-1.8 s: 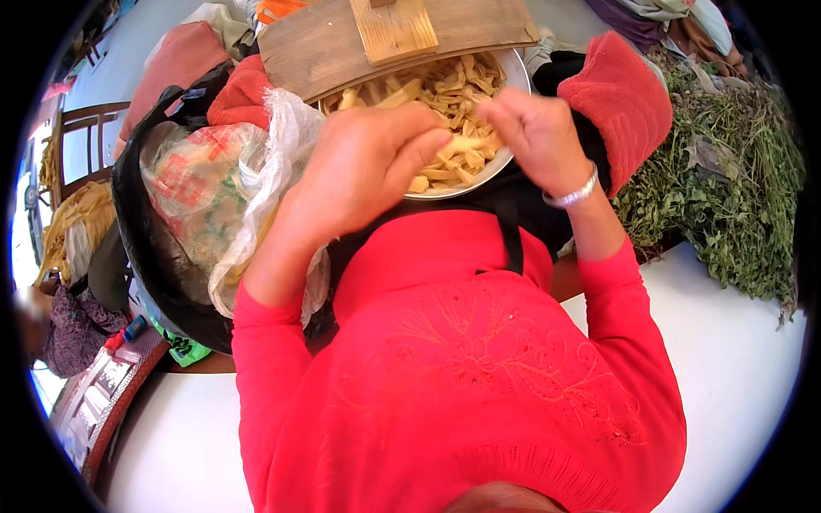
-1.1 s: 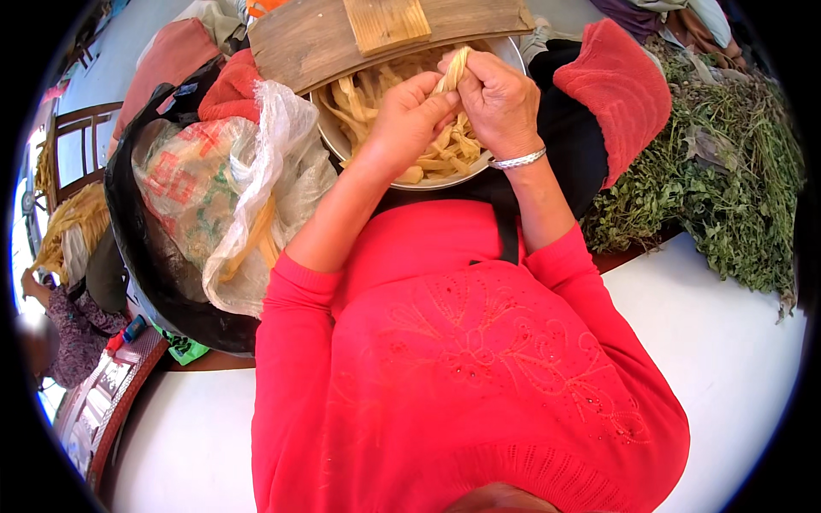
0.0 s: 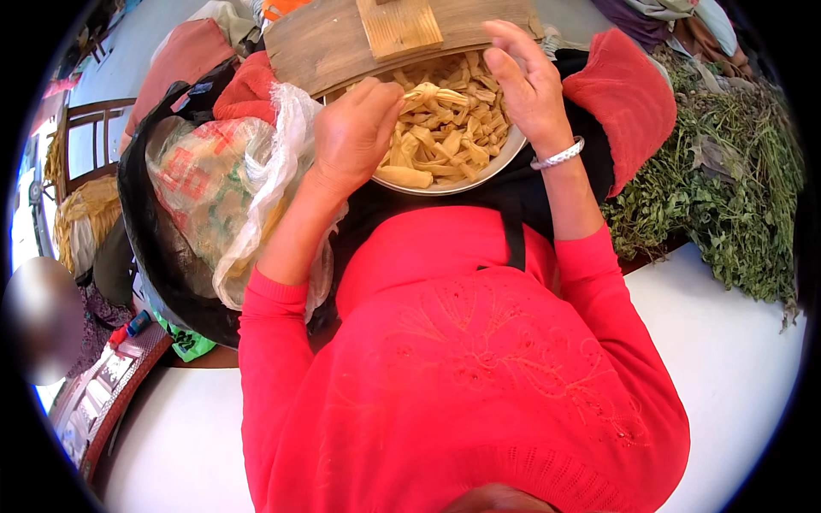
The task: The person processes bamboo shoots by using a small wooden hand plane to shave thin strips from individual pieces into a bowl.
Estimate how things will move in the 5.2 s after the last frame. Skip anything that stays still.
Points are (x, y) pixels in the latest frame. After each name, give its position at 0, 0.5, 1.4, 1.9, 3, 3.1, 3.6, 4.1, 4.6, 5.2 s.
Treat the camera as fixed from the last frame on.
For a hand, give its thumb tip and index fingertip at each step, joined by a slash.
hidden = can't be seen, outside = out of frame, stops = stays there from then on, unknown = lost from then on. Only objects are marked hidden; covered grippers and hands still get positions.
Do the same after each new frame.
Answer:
pale yellow bamboo shoot strip: (430, 94) (421, 59) (454, 97) (508, 65) (444, 87) (446, 90) (437, 95) (404, 28) (405, 35) (526, 73)
left hand: (399, 102)/(397, 94) (395, 61)/(400, 64) (435, 90)/(433, 105) (505, 105)/(510, 59) (423, 94)/(426, 100) (418, 100)/(422, 106) (424, 96)/(421, 92) (375, 34)/(378, 36) (394, 43)/(394, 45) (496, 75)/(506, 57)
right hand: (482, 58)/(486, 29) (443, 55)/(437, 52) (453, 54)/(470, 67) (494, 56)/(482, 44) (454, 83)/(452, 72) (455, 83)/(454, 71) (443, 94)/(436, 90) (427, 25)/(424, 22) (431, 37)/(427, 31) (505, 66)/(483, 67)

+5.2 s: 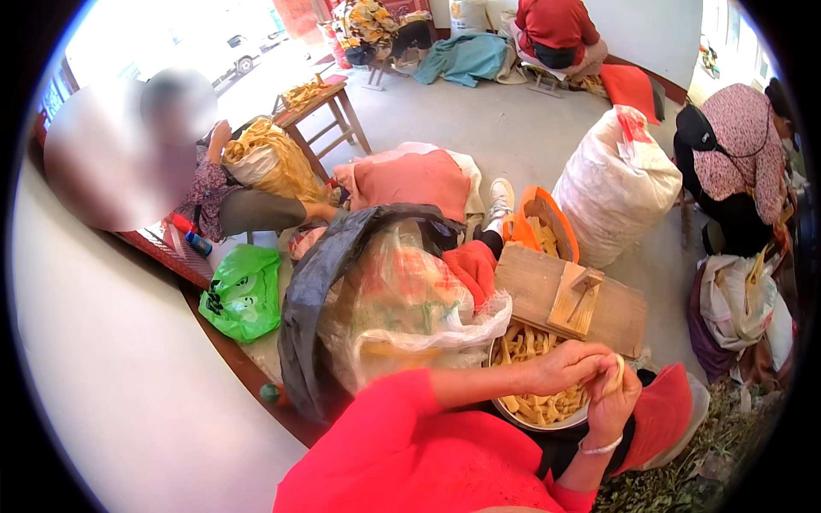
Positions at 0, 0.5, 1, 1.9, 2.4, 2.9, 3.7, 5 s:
pale yellow bamboo shoot strip: (616, 373) (575, 353) (567, 358) (568, 348) (572, 311) (576, 340) (579, 350) (560, 350)
left hand: (603, 368)/(612, 361) (562, 361)/(567, 357) (561, 363)/(564, 356) (552, 338)/(545, 342) (557, 295)/(555, 296) (571, 345)/(561, 350) (569, 365)/(576, 360) (552, 346)/(551, 340)
right hand: (609, 365)/(599, 361) (578, 356)/(575, 359) (562, 365)/(559, 360) (583, 354)/(580, 367) (586, 323)/(587, 333) (580, 338)/(582, 344) (581, 352)/(581, 348) (576, 348)/(579, 337)

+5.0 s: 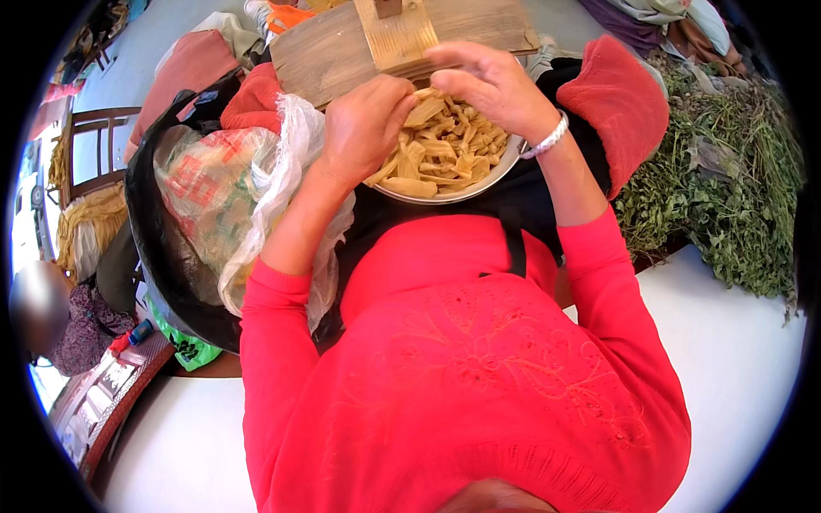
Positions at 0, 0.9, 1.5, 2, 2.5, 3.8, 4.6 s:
pale yellow bamboo shoot strip: (425, 94) (408, 58) (510, 171) (453, 104) (456, 144) (455, 89) (440, 99)
left hand: (409, 97)/(402, 91) (393, 55)/(392, 63) (439, 131)/(459, 124) (432, 139)/(443, 141) (415, 157)/(416, 152) (449, 116)/(453, 119) (429, 104)/(435, 117)
right hand: (440, 78)/(437, 63) (420, 44)/(427, 44) (486, 195)/(457, 175) (426, 125)/(451, 128) (471, 148)/(482, 107) (460, 91)/(459, 87) (456, 91)/(454, 86)

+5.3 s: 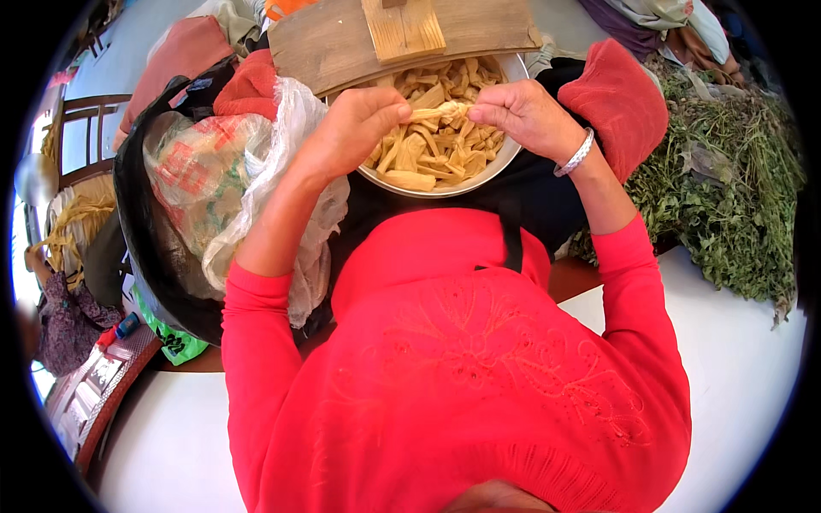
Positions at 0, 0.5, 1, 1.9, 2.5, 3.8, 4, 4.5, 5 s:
pale yellow bamboo shoot strip: (439, 114) (405, 40) (380, 47) (518, 55) (480, 118) (488, 69) (484, 68) (478, 115) (456, 89)
left hand: (405, 104)/(399, 117) (377, 37)/(383, 39) (372, 47)/(368, 50) (515, 96)/(515, 75) (467, 131)/(464, 114) (479, 97)/(494, 89) (479, 102)/(487, 93) (455, 128)/(460, 101) (451, 97)/(450, 88)
right hand: (470, 105)/(482, 112) (437, 37)/(433, 40) (454, 37)/(453, 33) (511, 49)/(500, 28) (469, 124)/(450, 113) (487, 67)/(475, 47) (483, 65)/(474, 46) (474, 114)/(452, 113) (457, 106)/(455, 101)

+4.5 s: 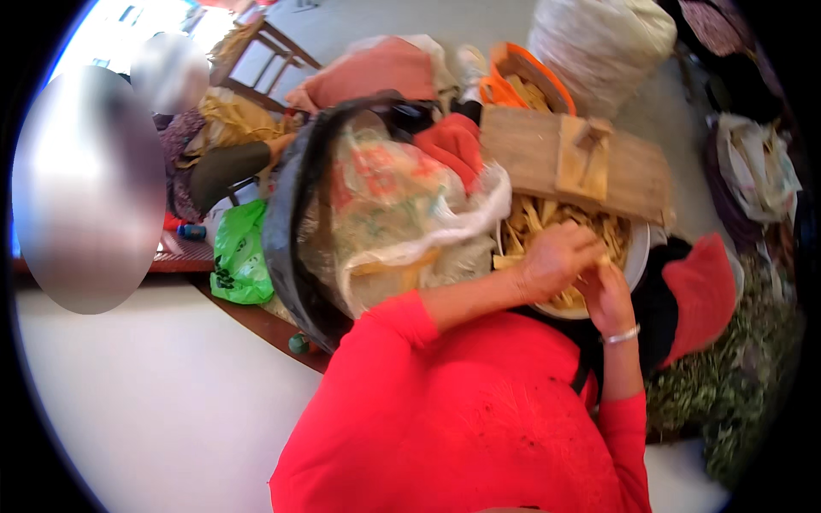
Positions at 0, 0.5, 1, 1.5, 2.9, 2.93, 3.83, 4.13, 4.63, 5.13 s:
pale yellow bamboo shoot strip: (603, 260) (597, 234) (583, 243) (588, 209) (593, 200) (594, 209) (585, 233) (593, 237) (585, 252) (586, 245)
left hand: (584, 263)/(597, 245) (591, 238)/(593, 231) (564, 249)/(561, 248) (576, 205)/(575, 216) (562, 188)/(581, 194) (560, 190)/(582, 192) (570, 245)/(568, 240) (580, 245)/(575, 243) (585, 250)/(586, 244) (581, 243)/(582, 232)
right hand: (600, 258)/(585, 251) (592, 247)/(592, 243) (627, 223)/(630, 206) (602, 211)/(599, 206) (610, 215)/(600, 224) (611, 216)/(601, 224) (581, 250)/(587, 245) (602, 229)/(606, 227) (590, 242)/(585, 241) (585, 251)/(584, 243)

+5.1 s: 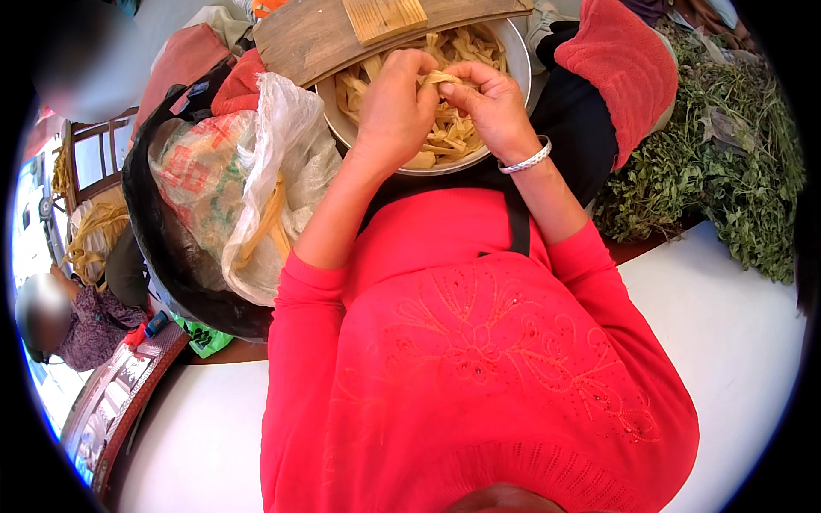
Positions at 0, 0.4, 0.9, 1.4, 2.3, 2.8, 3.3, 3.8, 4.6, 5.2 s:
pale yellow bamboo shoot strip: (439, 80) (443, 79) (445, 93) (435, 99) (412, 36) (376, 2) (372, 25) hidden hidden hidden
long golden bamboo shoot strip: hidden hidden hidden hidden hidden hidden hidden (371, 78) (363, 58) (391, 152)
left hand: (431, 81)/(425, 68) (435, 80)/(429, 70) (439, 102)/(441, 93) (390, 97)/(388, 117) (394, 43)/(398, 37) (359, 8)/(365, 6) (351, 29)/(365, 18) (395, 102)/(391, 95) (235, 140)/(274, 120) (264, 110)/(264, 116)
right hand: (442, 87)/(437, 78) (452, 82)/(443, 81) (465, 94)/(453, 93) (474, 96)/(471, 99) (425, 32)/(420, 26) outside outside outside (488, 92)/(485, 60) (496, 177)/(500, 173)

